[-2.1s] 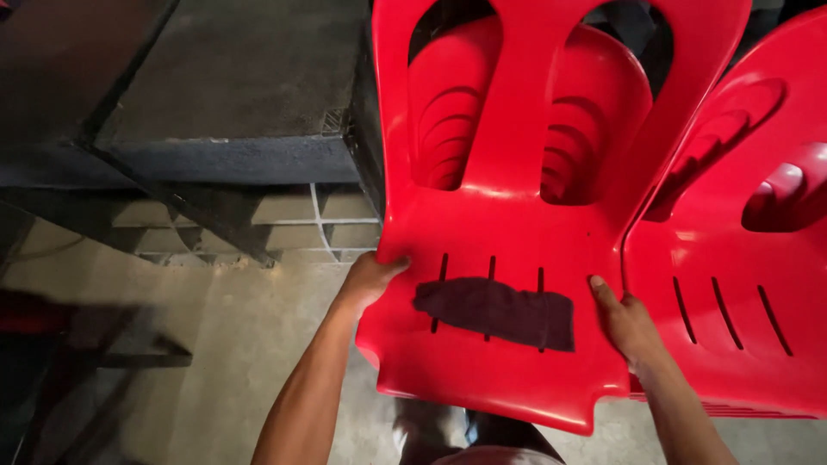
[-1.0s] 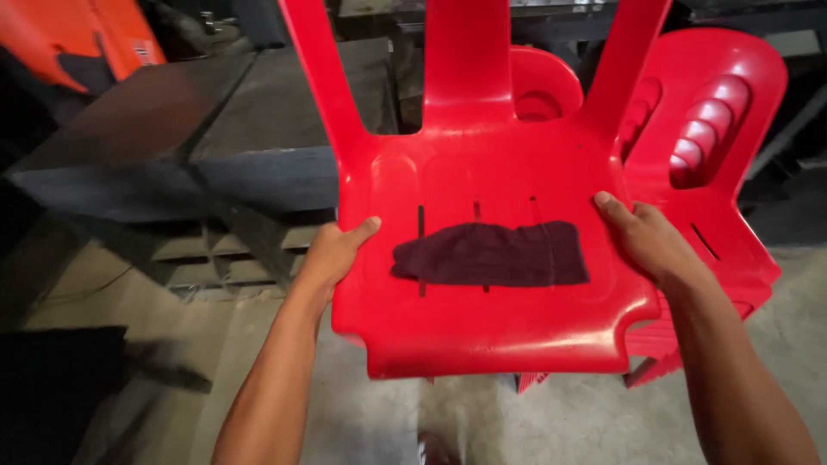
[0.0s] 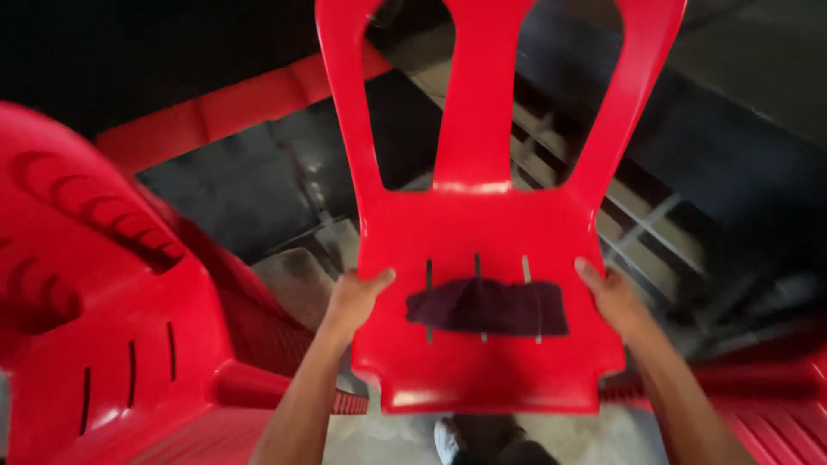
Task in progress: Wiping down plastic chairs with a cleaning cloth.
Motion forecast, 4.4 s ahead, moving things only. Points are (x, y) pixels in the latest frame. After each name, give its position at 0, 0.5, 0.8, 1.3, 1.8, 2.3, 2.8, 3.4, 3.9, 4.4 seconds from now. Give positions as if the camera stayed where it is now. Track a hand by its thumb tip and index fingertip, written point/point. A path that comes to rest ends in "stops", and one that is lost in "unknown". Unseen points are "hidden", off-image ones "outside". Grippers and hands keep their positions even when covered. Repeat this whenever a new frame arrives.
red plastic chair: (476, 232) (400, 263) (372, 280) (326, 283) (320, 273) (324, 278) (383, 280) (383, 280) (383, 280) hidden
dark purple cloth: (487, 307) (487, 307) (487, 307) (487, 307) (487, 307) (487, 307) (350, 311) (418, 264) (604, 222) (793, 209)
left hand: (390, 273)/(388, 274) (348, 337)/(346, 329) (338, 361)/(340, 362) (316, 384)/(319, 378) (298, 368)/(298, 370) (318, 367)/(315, 368) (363, 358)/(345, 355) (389, 292)/(382, 282) (553, 190)/(556, 177) (761, 159)/(769, 152)
right hand: (582, 265)/(576, 270) (497, 284)/(504, 295) (462, 286)/(472, 291) (399, 264)/(408, 266) (392, 259)/(399, 260) (397, 264)/(404, 252) (387, 323)/(376, 300) (469, 279)/(468, 269) (644, 264)/(653, 254) outside

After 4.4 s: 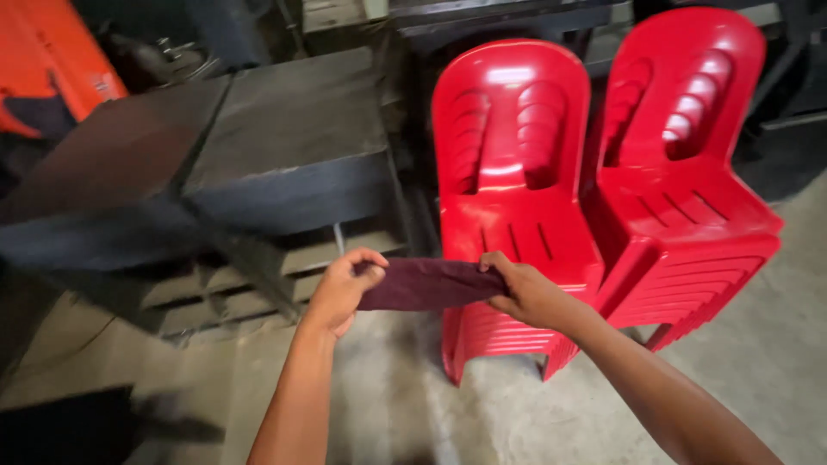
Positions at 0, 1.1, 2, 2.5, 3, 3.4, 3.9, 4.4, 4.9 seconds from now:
dark purple cloth: (429, 283) (549, 232) (534, 224) (537, 212) (538, 258) (536, 245) (540, 202) (569, 248) (609, 262)
left hand: (382, 274)/(382, 266) (501, 272)/(500, 271) (530, 272)/(524, 245) (532, 244)/(524, 220) (534, 314)/(516, 281) (537, 305)/(518, 274) (536, 240)/(527, 214) (560, 287)/(552, 261) (605, 307)/(598, 282)
right hand: (490, 300)/(485, 270) (589, 292)/(577, 282) (532, 271)/(543, 248) (536, 243)/(542, 221) (538, 305)/(548, 278) (538, 300)/(546, 274) (537, 240)/(538, 218) (564, 287)/(568, 262) (609, 301)/(615, 274)

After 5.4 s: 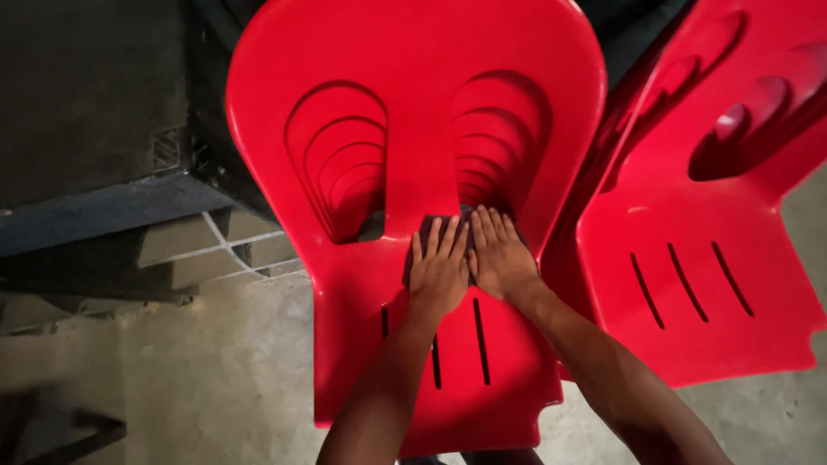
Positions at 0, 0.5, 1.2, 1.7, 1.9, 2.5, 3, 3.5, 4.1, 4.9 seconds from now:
red plastic chair: (424, 248) (424, 248) (424, 248) (424, 248) (424, 248) (424, 248) (424, 248) (393, 265) (371, 305) outside
dark purple cloth: (465, 249) (450, 319) (384, 319) (419, 259) (438, 250) (338, 351) (472, 349) (475, 324) (499, 338) (451, 453)
left hand: (467, 260)/(465, 226) (447, 345)/(433, 304) (391, 335)/(364, 295) (421, 271)/(400, 236) (438, 269)/(422, 232) (339, 374)/(314, 334) (470, 380)/(457, 338) (330, 328)/(313, 329) (277, 376)/(276, 351) outside
right hand: (470, 253)/(477, 213) (455, 330)/(469, 289) (393, 335)/(396, 293) (425, 273)/(429, 231) (444, 270)/(453, 229) (348, 367)/(353, 322) (488, 360)/(495, 326) (491, 306)/(499, 304) (528, 328)/(523, 334) (470, 443)/(461, 424)

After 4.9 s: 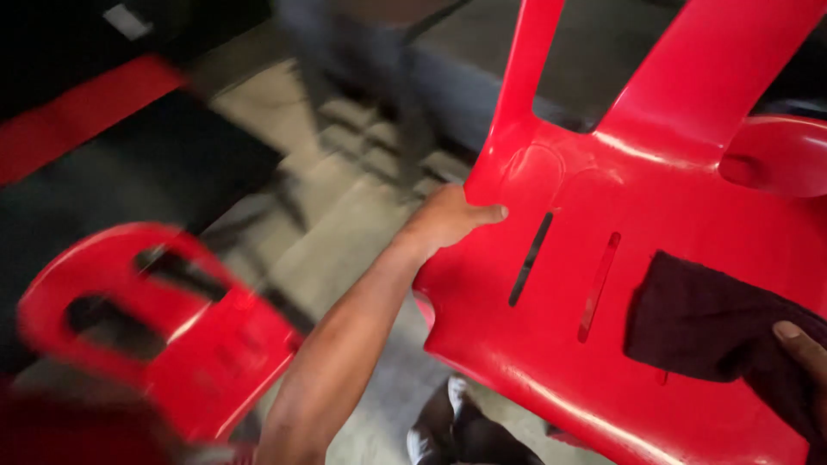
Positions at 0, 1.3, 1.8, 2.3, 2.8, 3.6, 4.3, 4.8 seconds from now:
red plastic chair: (640, 194) (303, 327) (260, 329) (254, 346) (235, 350) stops
dark purple cloth: (717, 329) (410, 334) (365, 314) (338, 335) (287, 345) (330, 372) (202, 365) (316, 390)
left hand: (502, 213)/(497, 208) (285, 455)/(281, 464) (275, 425)/(271, 452) (274, 437)/outside (293, 366)/(277, 350) (336, 399)/(316, 391) (206, 394)/(177, 384) (325, 423)/(305, 406)
right hand: (767, 316)/(737, 323) (411, 305)/(403, 304) (361, 290)/(360, 286) (345, 312)/(347, 300) (307, 359)/(291, 339) (345, 388)/(322, 380) (216, 382)/(189, 374) (325, 396)/(306, 392)

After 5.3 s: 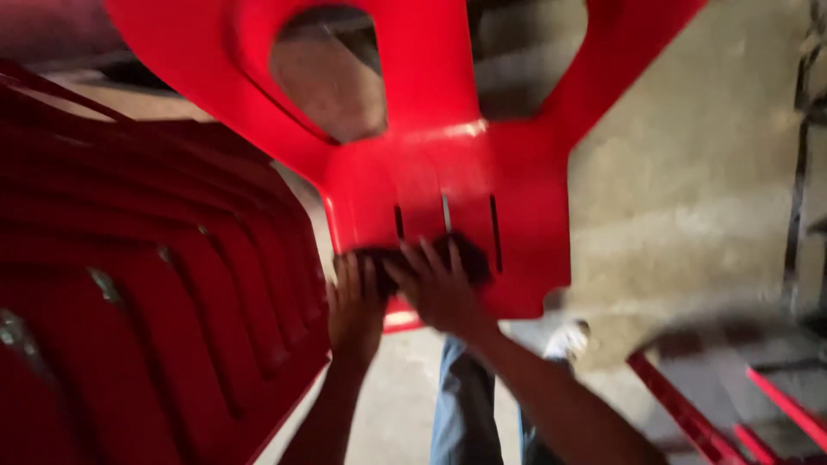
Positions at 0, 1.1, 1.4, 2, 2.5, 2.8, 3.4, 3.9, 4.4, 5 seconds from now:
dark purple cloth: (411, 267) (504, 242) (484, 155) (479, 322) (493, 216) (497, 286) (505, 232) (497, 221) (479, 216) (526, 132)
left hand: (385, 292)/(364, 259) (459, 255)/(461, 225) (445, 179)/(446, 146) (434, 318)/(440, 293) (449, 250)/(455, 219) (459, 306)/(459, 291) (469, 267)/(470, 249) (448, 237)/(454, 220) (434, 217)/(442, 203) (465, 76)/(471, 43)
right hand: (403, 292)/(388, 262) (486, 267)/(490, 226) (472, 186)/(477, 142) (486, 352)/(479, 314) (513, 246)/(518, 211) (522, 325)/(517, 288) (543, 261)/(538, 227) (523, 253)/(519, 231) (532, 240)/(541, 212) (610, 201)/(636, 181)

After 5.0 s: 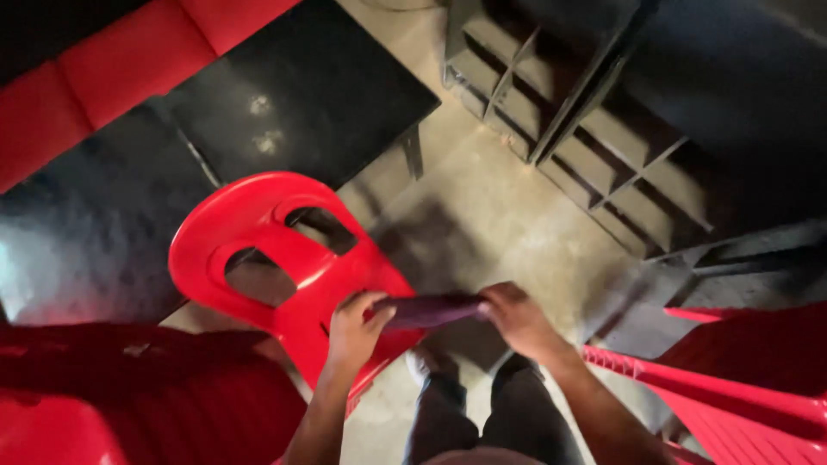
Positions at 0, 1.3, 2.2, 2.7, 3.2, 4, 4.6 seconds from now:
dark purple cloth: (432, 310) (412, 310) (436, 241) (455, 269) (547, 323) (667, 370) (654, 348)
left hand: (391, 309)/(383, 296) (351, 278)/(352, 280) (365, 231)/(365, 225) (390, 241)/(393, 234) (483, 274)/(490, 270) (601, 315)/(614, 316) (635, 345)/(662, 321)
right hand: (481, 309)/(482, 295) (468, 322)/(469, 304) (503, 256)/(494, 244) (524, 297)/(511, 279) (617, 373)/(604, 346) (720, 448)/(716, 414) (635, 351)/(676, 344)

